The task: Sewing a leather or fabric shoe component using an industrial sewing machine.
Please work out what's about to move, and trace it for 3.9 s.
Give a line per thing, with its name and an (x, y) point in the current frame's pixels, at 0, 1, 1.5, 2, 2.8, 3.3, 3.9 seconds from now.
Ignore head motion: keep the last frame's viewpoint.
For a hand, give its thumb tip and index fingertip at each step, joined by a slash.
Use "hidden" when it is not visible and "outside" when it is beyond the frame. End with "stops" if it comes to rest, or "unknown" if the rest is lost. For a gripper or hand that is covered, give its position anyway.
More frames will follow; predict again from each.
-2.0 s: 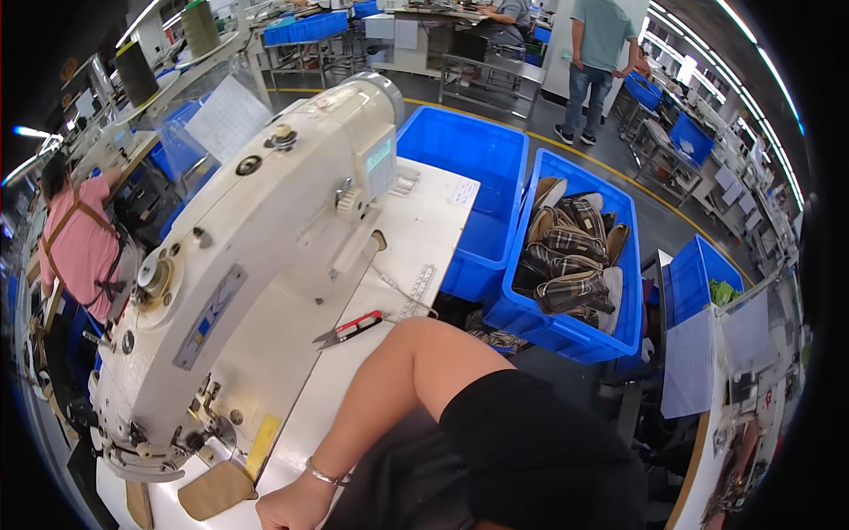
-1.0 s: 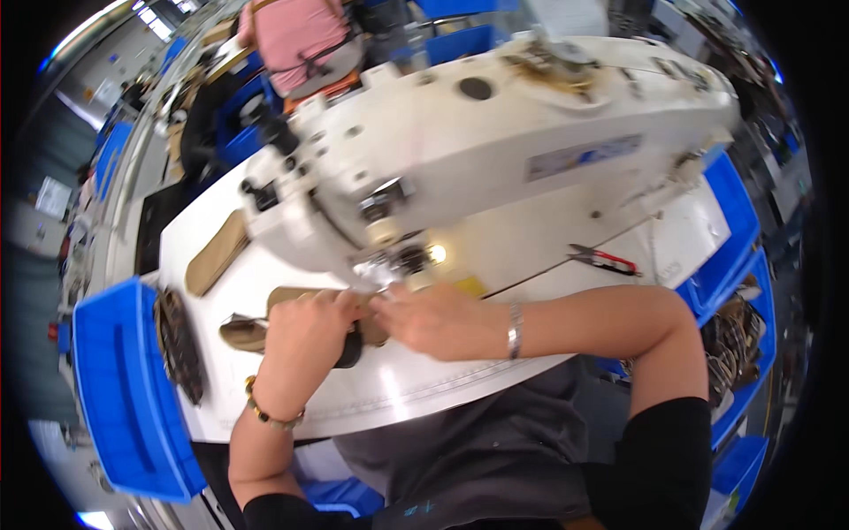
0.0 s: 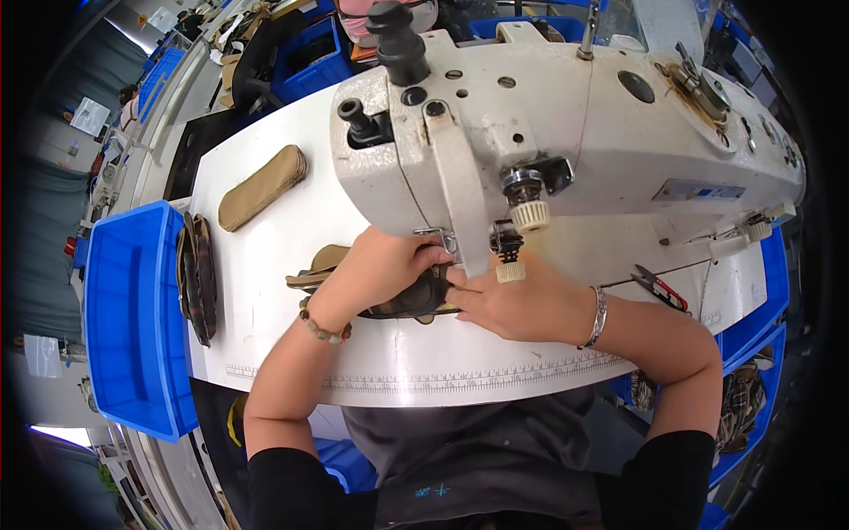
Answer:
dark plaid fabric shoe upper: (385, 294) (390, 293) (390, 293) (388, 291) (386, 291) (390, 276) (386, 265)
left hand: (441, 258)/(437, 252) (437, 250)/(432, 237) (440, 248)/(436, 228) (438, 267)/(439, 253) (441, 260)/(436, 239) (436, 242)/(439, 222) (441, 221)/(450, 198)
right hand: (464, 316)/(464, 300) (476, 310)/(464, 293) (471, 301)/(454, 281) (475, 313)/(462, 290) (478, 316)/(464, 289) (480, 293)/(468, 274) (479, 282)/(461, 260)

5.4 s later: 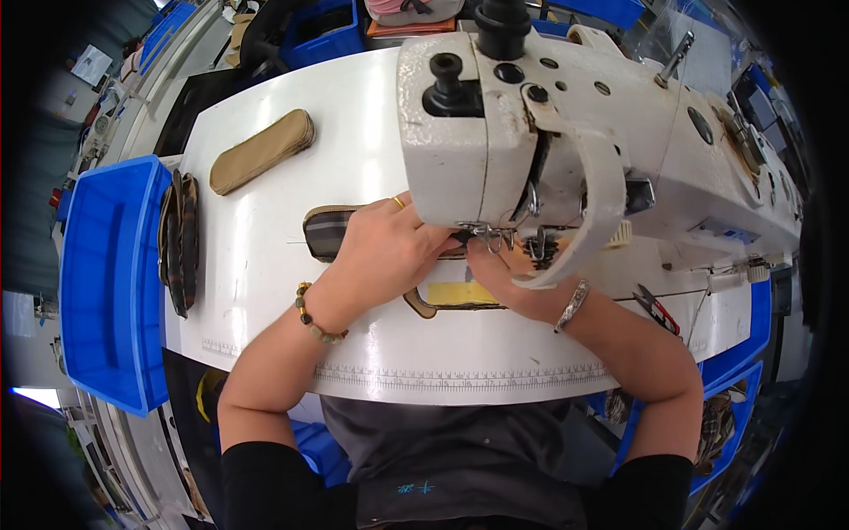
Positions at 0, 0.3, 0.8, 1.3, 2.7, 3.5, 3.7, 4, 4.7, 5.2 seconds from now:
dark plaid fabric shoe upper: (365, 236) (363, 243) (353, 236) (349, 237) (331, 254) (383, 302) (419, 324) (416, 325) (424, 323) (433, 329)
tan fabric sole piece: hidden hidden hidden hidden hidden hidden (383, 332) (380, 331) (394, 326) (405, 319)
left hand: (448, 246)/(455, 224) (454, 239)/(455, 221) (449, 259)/(457, 242) (439, 249)/(436, 246) (435, 243)/(433, 234) (440, 238)/(438, 203) (441, 245)/(430, 218) (428, 240)/(423, 210) (452, 237)/(440, 218) (448, 231)/(430, 226)
right hand: (484, 264)/(474, 250) (485, 258)/(475, 246) (487, 278)/(476, 259) (478, 291)/(462, 264) (474, 279)/(477, 270) (478, 288)/(487, 284) (479, 297)/(488, 295) (477, 309)/(487, 307) (480, 305)/(461, 273) (490, 316)/(490, 301)

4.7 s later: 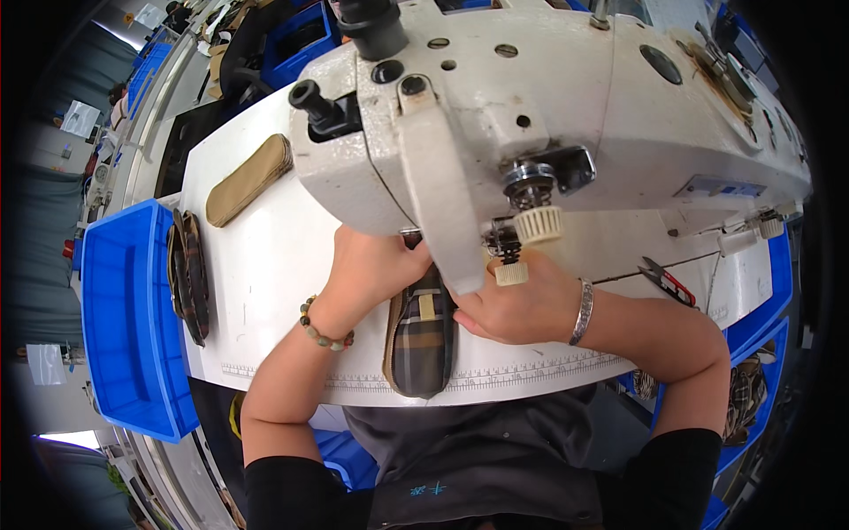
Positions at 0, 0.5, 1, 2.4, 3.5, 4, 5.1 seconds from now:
dark plaid fabric shoe upper: (422, 325) (433, 330) (414, 334) (444, 306) (450, 288) (440, 298) (439, 265)
left hand: (439, 236)/(425, 218) (435, 230)/(417, 227) (424, 233)/(406, 239) (412, 352)/(448, 293) (425, 345)/(459, 301) (412, 295)/(441, 264) (439, 299)/(421, 261)
right hand: (478, 300)/(453, 271) (490, 309)/(488, 295) (469, 341)/(471, 326) (473, 341)/(479, 321) (477, 366)/(489, 361) (471, 325)/(482, 316) (482, 289)/(492, 292)

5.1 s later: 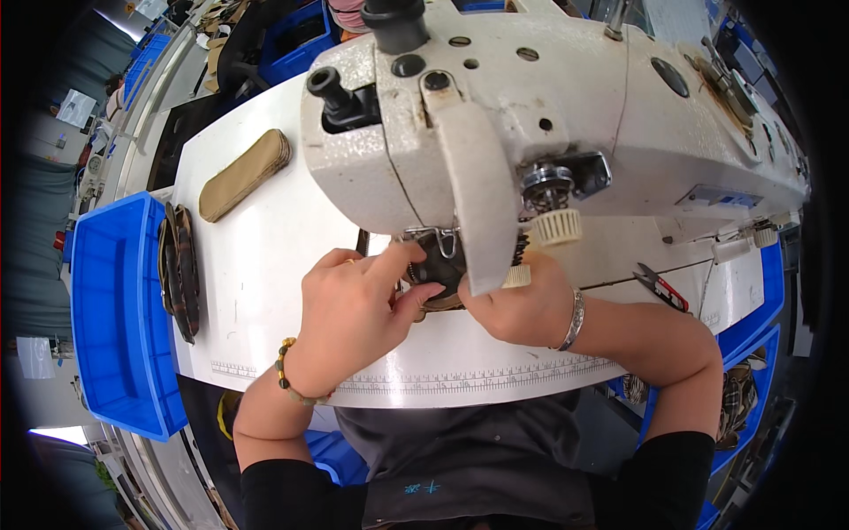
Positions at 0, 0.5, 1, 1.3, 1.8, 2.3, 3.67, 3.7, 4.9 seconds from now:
dark plaid fabric shoe upper: (435, 268) (443, 267) (444, 261) (439, 263) (442, 277) (435, 283) (434, 260) (425, 252) (427, 253)
left hand: (434, 301)/(417, 263) (420, 276)/(428, 261) (427, 264)/(432, 257) (420, 267)/(426, 261) (455, 305)/(447, 260) (440, 296)/(449, 271) (428, 262)/(431, 248) (429, 259)/(430, 247) (439, 268)/(440, 243)
right hand: (477, 292)/(487, 296) (476, 280)/(475, 275) (472, 280)/(465, 273) (458, 264)/(470, 251) (472, 280)/(481, 282) (468, 294)/(483, 297) (473, 293)/(477, 289) (472, 294)/(474, 288) (476, 296)/(481, 290)

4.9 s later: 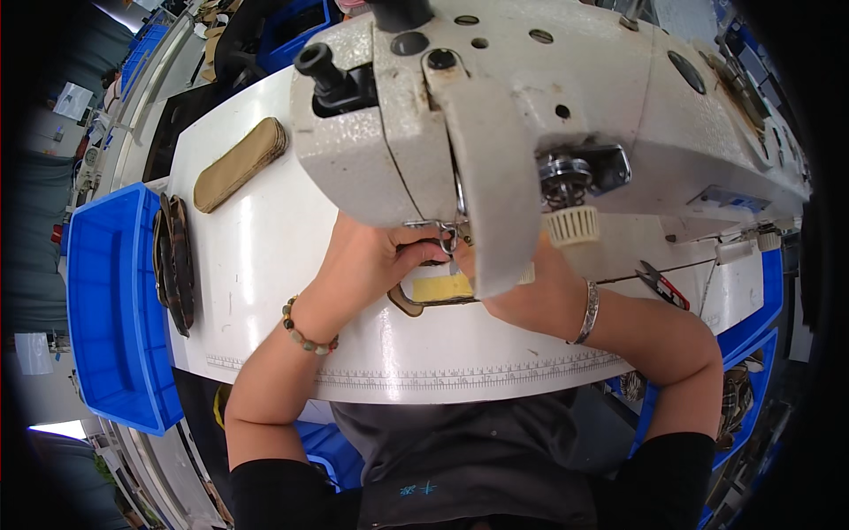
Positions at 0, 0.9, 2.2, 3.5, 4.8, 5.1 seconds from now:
dark plaid fabric shoe upper: (427, 244) hidden (312, 227) (313, 238) (321, 235) (325, 244)
left hand: (439, 260)/(441, 234) (420, 230)/(425, 208) (432, 242)/(419, 199) (416, 228)/(406, 203) (427, 268)/(440, 251) (427, 271)/(445, 254)

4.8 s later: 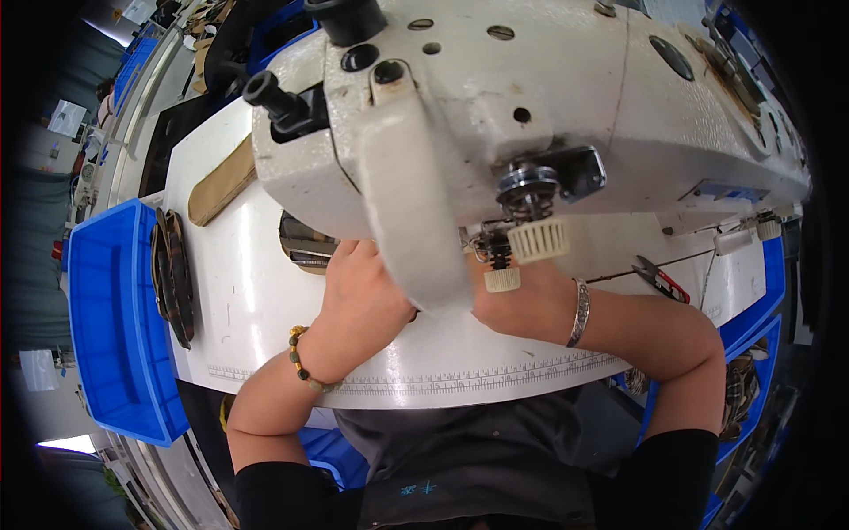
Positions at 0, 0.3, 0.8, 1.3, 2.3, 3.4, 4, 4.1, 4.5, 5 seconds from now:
dark plaid fabric shoe upper: (313, 244) (317, 253) (316, 261) (310, 259) (307, 280) (391, 345) (395, 338) (401, 337) (398, 327) (425, 345)
tan fabric sole piece: hidden hidden hidden hidden hidden hidden (427, 339) (434, 338) (414, 328) (445, 343)
left hand: (420, 273)/(432, 254) (420, 275)/(438, 258) (425, 269)/(435, 256) (422, 276)/(432, 256) (420, 274)/(429, 254) (434, 291)/(430, 254) (400, 268)/(407, 248) (398, 268)/(406, 246) (368, 254)/(383, 241) (418, 281)/(433, 263)
right hand: (470, 297)/(476, 292) (467, 297)/(474, 293) (477, 288)/(489, 286) (460, 301)/(476, 294) (461, 291)/(471, 288) (469, 284)/(477, 281) (471, 271)/(483, 265) (467, 273)/(476, 267) (457, 353)/(468, 345) (452, 320)/(475, 321)

